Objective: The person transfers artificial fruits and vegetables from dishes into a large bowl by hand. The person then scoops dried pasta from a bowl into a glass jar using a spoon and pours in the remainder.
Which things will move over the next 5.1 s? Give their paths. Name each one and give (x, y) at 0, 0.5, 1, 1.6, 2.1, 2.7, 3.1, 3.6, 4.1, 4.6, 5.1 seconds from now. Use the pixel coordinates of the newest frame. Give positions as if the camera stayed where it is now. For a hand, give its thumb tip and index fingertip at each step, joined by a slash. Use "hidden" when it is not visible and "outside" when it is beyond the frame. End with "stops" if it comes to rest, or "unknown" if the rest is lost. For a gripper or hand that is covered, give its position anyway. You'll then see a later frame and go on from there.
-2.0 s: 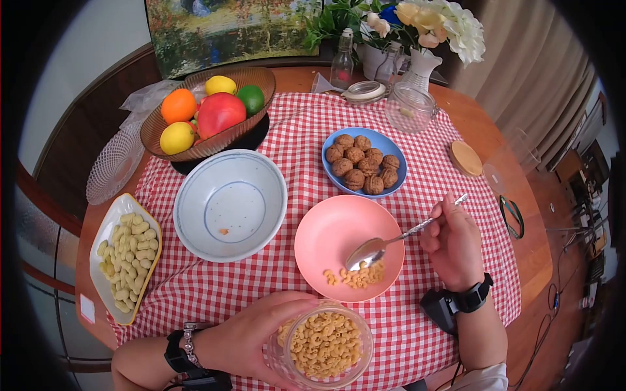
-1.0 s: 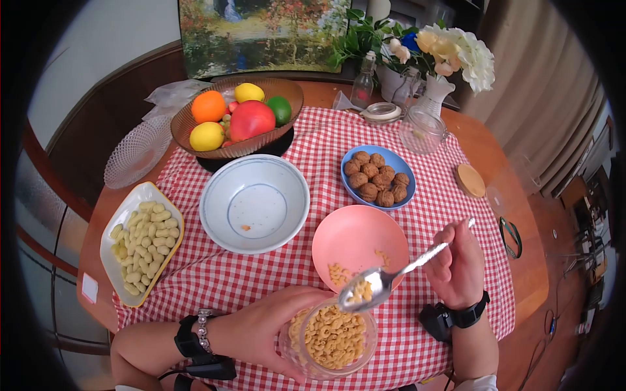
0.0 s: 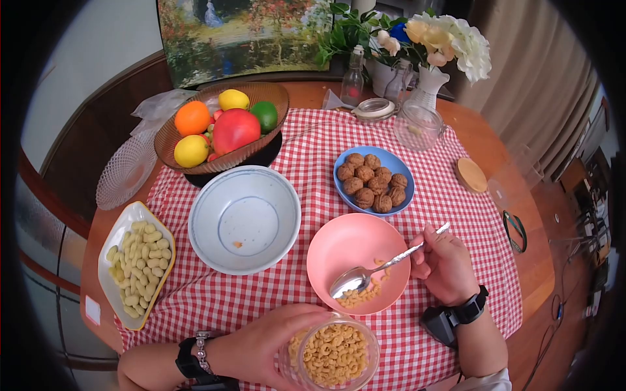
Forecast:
metal spoon: (383, 266) (388, 264) (385, 282) (431, 244) (422, 255) (397, 266) (390, 258) (404, 312) (383, 244) (389, 264) (384, 262)
right hand: (433, 225)/(417, 243) (438, 223)/(424, 238) (473, 232)/(447, 253) (489, 216)/(466, 236) (472, 212)/(455, 236) (439, 228)/(423, 247) (442, 227)/(418, 241) (481, 254)/(449, 275) (440, 228)/(415, 235) (435, 229)/(420, 244) (422, 236)/(406, 240)

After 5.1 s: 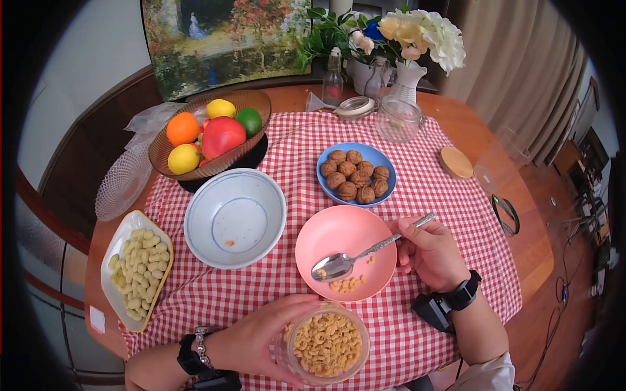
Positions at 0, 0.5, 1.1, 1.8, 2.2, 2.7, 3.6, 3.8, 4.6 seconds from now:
metal spoon: (370, 250) (379, 247) (367, 323) (373, 330) (365, 348) (351, 349) (349, 329) (350, 328) (362, 327)
right hand: (405, 223)/(390, 228) (430, 208)/(409, 222) (412, 329)/(393, 323) (393, 362)/(396, 333) (392, 351)/(392, 345) (392, 366)/(380, 349) (412, 336)/(402, 325) (407, 319)/(410, 322) (392, 255)/(404, 244)

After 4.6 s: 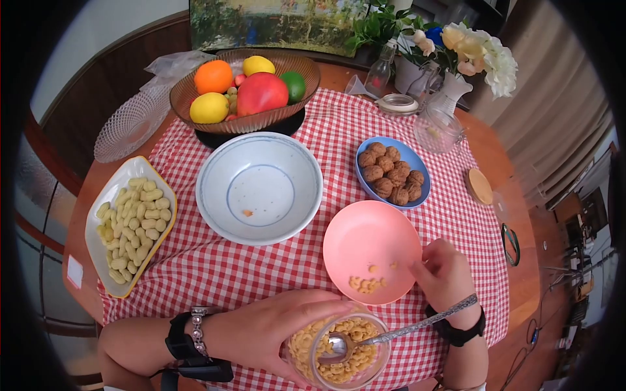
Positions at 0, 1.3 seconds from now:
pink bowl: (373, 252) (366, 313)
left hand: (309, 385)/(351, 303) (317, 371)/(344, 303)
right hand: (415, 262)/(427, 253) (414, 308)/(414, 273)

